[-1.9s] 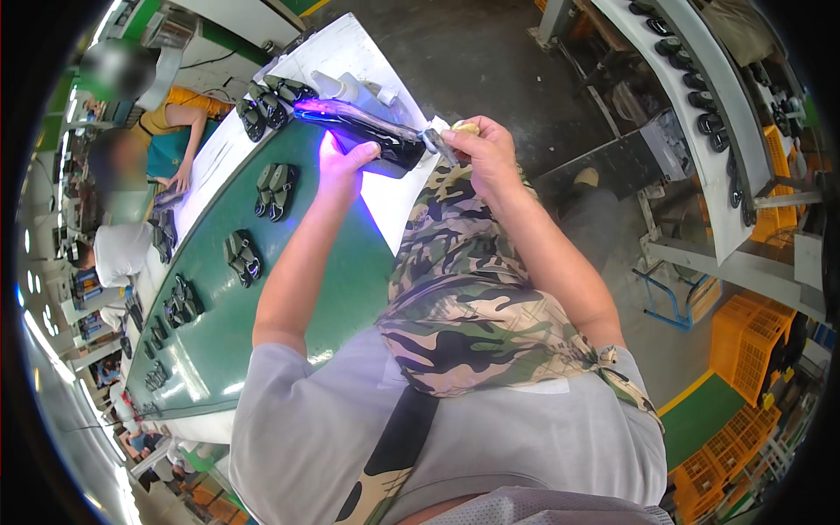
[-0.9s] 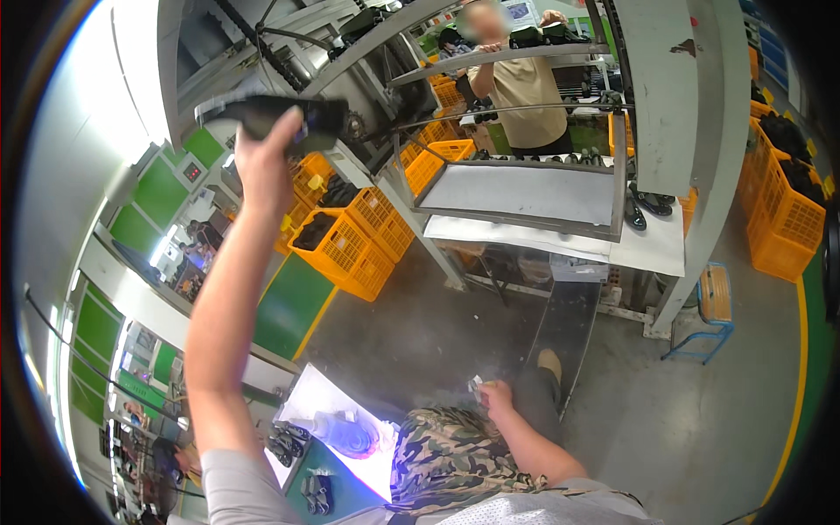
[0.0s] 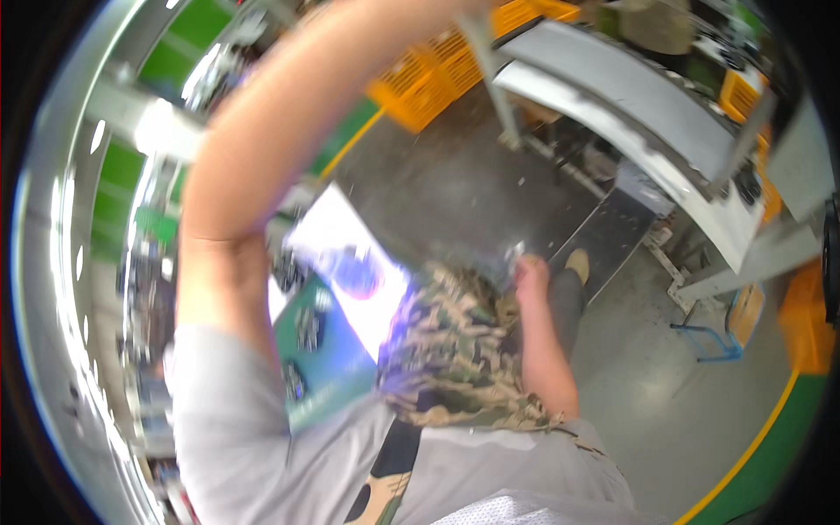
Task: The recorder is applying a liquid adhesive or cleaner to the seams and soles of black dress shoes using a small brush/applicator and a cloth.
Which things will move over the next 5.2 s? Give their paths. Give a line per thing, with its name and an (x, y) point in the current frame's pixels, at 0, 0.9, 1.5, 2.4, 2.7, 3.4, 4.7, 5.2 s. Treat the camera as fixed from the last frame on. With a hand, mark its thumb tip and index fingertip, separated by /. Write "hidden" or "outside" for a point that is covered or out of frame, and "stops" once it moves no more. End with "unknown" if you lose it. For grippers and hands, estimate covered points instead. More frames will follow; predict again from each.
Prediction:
small brush with white cloth: (516, 255) (523, 254) (459, 241) (372, 282) (370, 281) (374, 267) (315, 276) (320, 277)
glossy black dress shoe: hidden (305, 331) (310, 359) (349, 392) (358, 396) (311, 322) (332, 305) (339, 321)
glossy black dress shoe: hidden (325, 318) (329, 362) (309, 373) stops
left hand: outside (329, 325)/(313, 310) (327, 363)/(317, 353) (366, 396)/(344, 386) (364, 400)/(348, 396) (329, 326)/(317, 311) (339, 322)/(326, 298) (340, 345)/(343, 323)
right hand: (520, 256)/(525, 257) (523, 247)/(523, 248) (461, 234)/(462, 235) (371, 279)/(370, 277) (370, 279)/(368, 277) (374, 263)/(378, 258) (313, 282)/(319, 275) (321, 278)/(327, 272)

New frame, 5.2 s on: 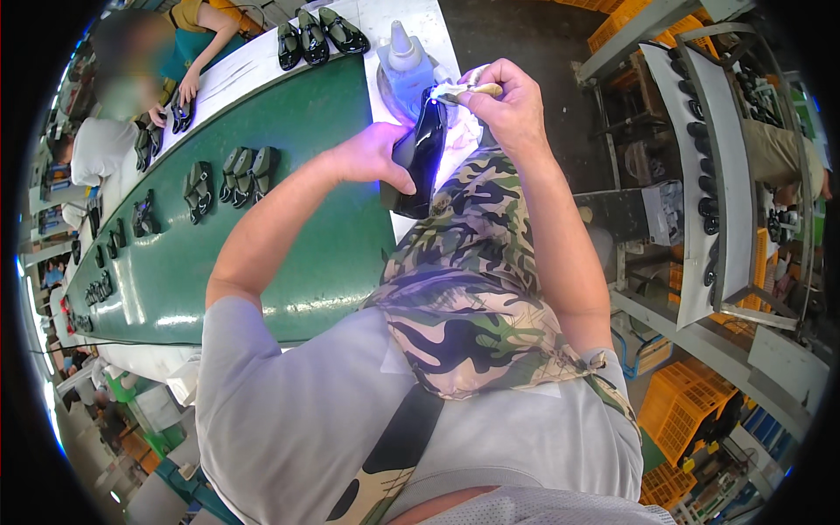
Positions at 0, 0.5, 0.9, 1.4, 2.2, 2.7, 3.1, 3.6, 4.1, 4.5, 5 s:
small brush with white cloth: (463, 91) (452, 112) (450, 137) (487, 139) (539, 137) (582, 189) (581, 183) (585, 188) (582, 180) (586, 175) (567, 154)
glossy black dress shoe: (420, 155) (413, 152) (410, 139) (414, 126) (495, 103) (683, 56) (738, 83) hidden hidden hidden hidden
glossy black dress shoe: (262, 175) (262, 175) (262, 175) (262, 175) (262, 175) (262, 175) (262, 175) (262, 175) (262, 175) (295, 167) (308, 149)
left hand: (408, 189)/(418, 158) (407, 176)/(424, 154) (406, 153)/(419, 137) (407, 132)/(421, 112) (511, 143)/(506, 102) (684, 75)/(678, 56) (741, 89)/(743, 69) (587, 119)/(596, 92) (285, 184)/(294, 198) (279, 155)/(296, 162) (318, 154)/(315, 149)
right hand: (464, 93)/(480, 93) (452, 119)/(466, 115) (453, 142)/(467, 133) (487, 143)/(500, 140) (542, 140)/(550, 142) (586, 187)/(587, 193) (583, 183)/(583, 188) (591, 189)/(590, 190) (589, 178)/(584, 178) (593, 170)/(588, 170) (576, 150)/(574, 151)

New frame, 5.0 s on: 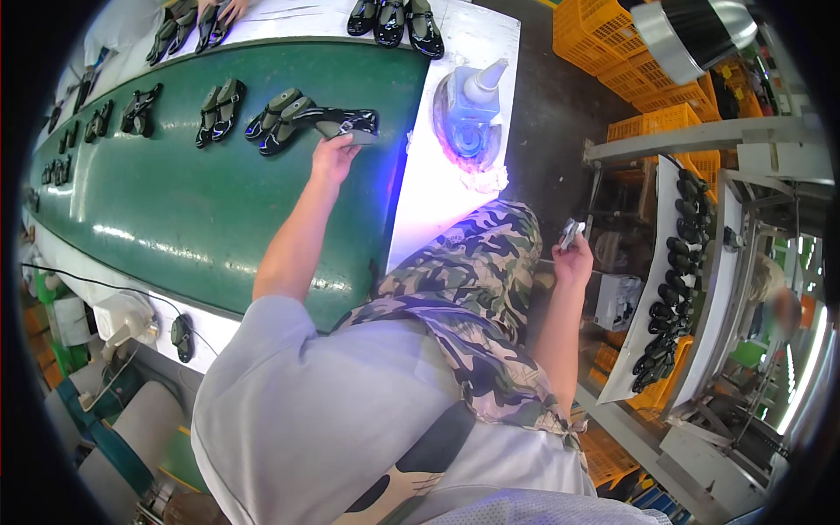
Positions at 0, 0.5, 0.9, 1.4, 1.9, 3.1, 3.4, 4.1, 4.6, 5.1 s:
small brush with white cloth: (571, 234) (553, 173) (545, 161) (546, 192) (557, 174) (520, 204) (532, 221) (557, 223) (598, 229) (571, 276)
glossy black dress shoe: (337, 125) (551, 206) (620, 292) (607, 259) (593, 250) (584, 253) (583, 244) (648, 268) (717, 325) (780, 237)
left hand: (346, 135)/(343, 128) (465, 160)/(467, 129) (486, 184)/(500, 167) (493, 181)/(511, 161) (465, 229)/(487, 191) (489, 190)/(495, 187) (483, 171)/(492, 171) (509, 166)/(516, 146) (575, 212)/(582, 162) (774, 252)/(783, 231)
right hand: (581, 233)/(578, 233) (555, 177)/(564, 177) (541, 165)/(552, 166) (548, 191)/(557, 191) (556, 175)/(564, 179) (523, 208)/(537, 210) (528, 229)/(541, 228) (560, 224)/(565, 228) (598, 233)/(599, 237) (574, 274)/(570, 279)

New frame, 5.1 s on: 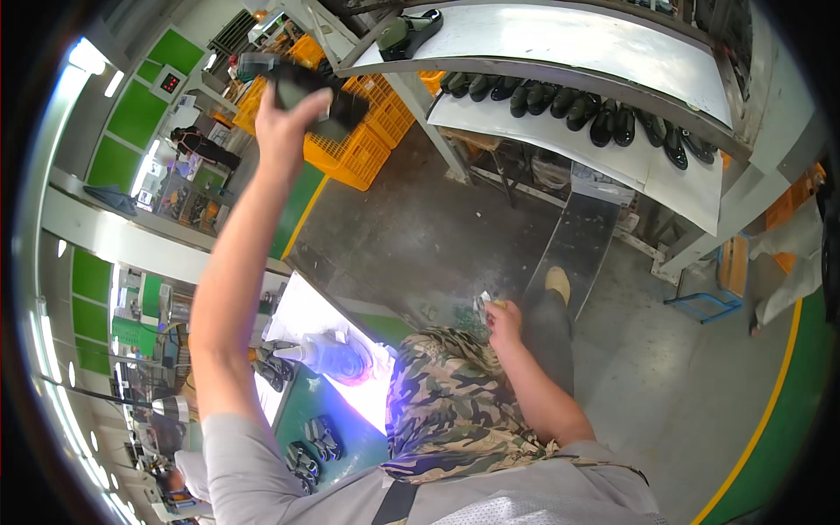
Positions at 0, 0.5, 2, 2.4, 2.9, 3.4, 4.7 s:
small brush with white cloth: (488, 303) (488, 301) (455, 306) (424, 306) (365, 327) (348, 351) (354, 361)
glossy black dress shoe: (308, 94) (422, 29) hidden hidden hidden hidden hidden
glossy black dress shoe: (329, 437) (329, 437) (339, 420) (333, 391) (331, 392) (338, 391) (338, 379)
left hand: (326, 98)/(310, 82) (423, 50)/(399, 22) (341, 414)/(342, 406) (332, 396)/(332, 374) (351, 372)/(329, 362) (356, 372)/(336, 360) (350, 385)/(359, 363)
right hand: (486, 301)/(494, 303) (487, 300)/(493, 301) (456, 300)/(463, 302) (427, 303)/(436, 302) (366, 329)/(373, 319) (349, 353)/(354, 342) (358, 362)/(360, 355)

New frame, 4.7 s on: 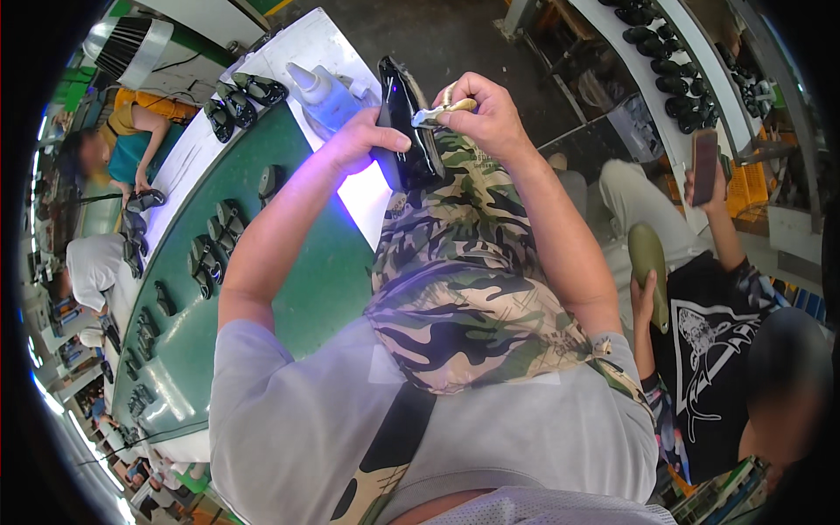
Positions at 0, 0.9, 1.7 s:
small brush with white cloth: (438, 113) (456, 115) (523, 94)
glossy black dress shoe: (408, 125) (376, 119) (454, 58)
left hand: (404, 143)/(419, 122) (376, 124)/(383, 100) (481, 98)/(465, 55)
right hand: (443, 117)/(456, 109) (459, 115)/(472, 111) (525, 96)/(532, 98)

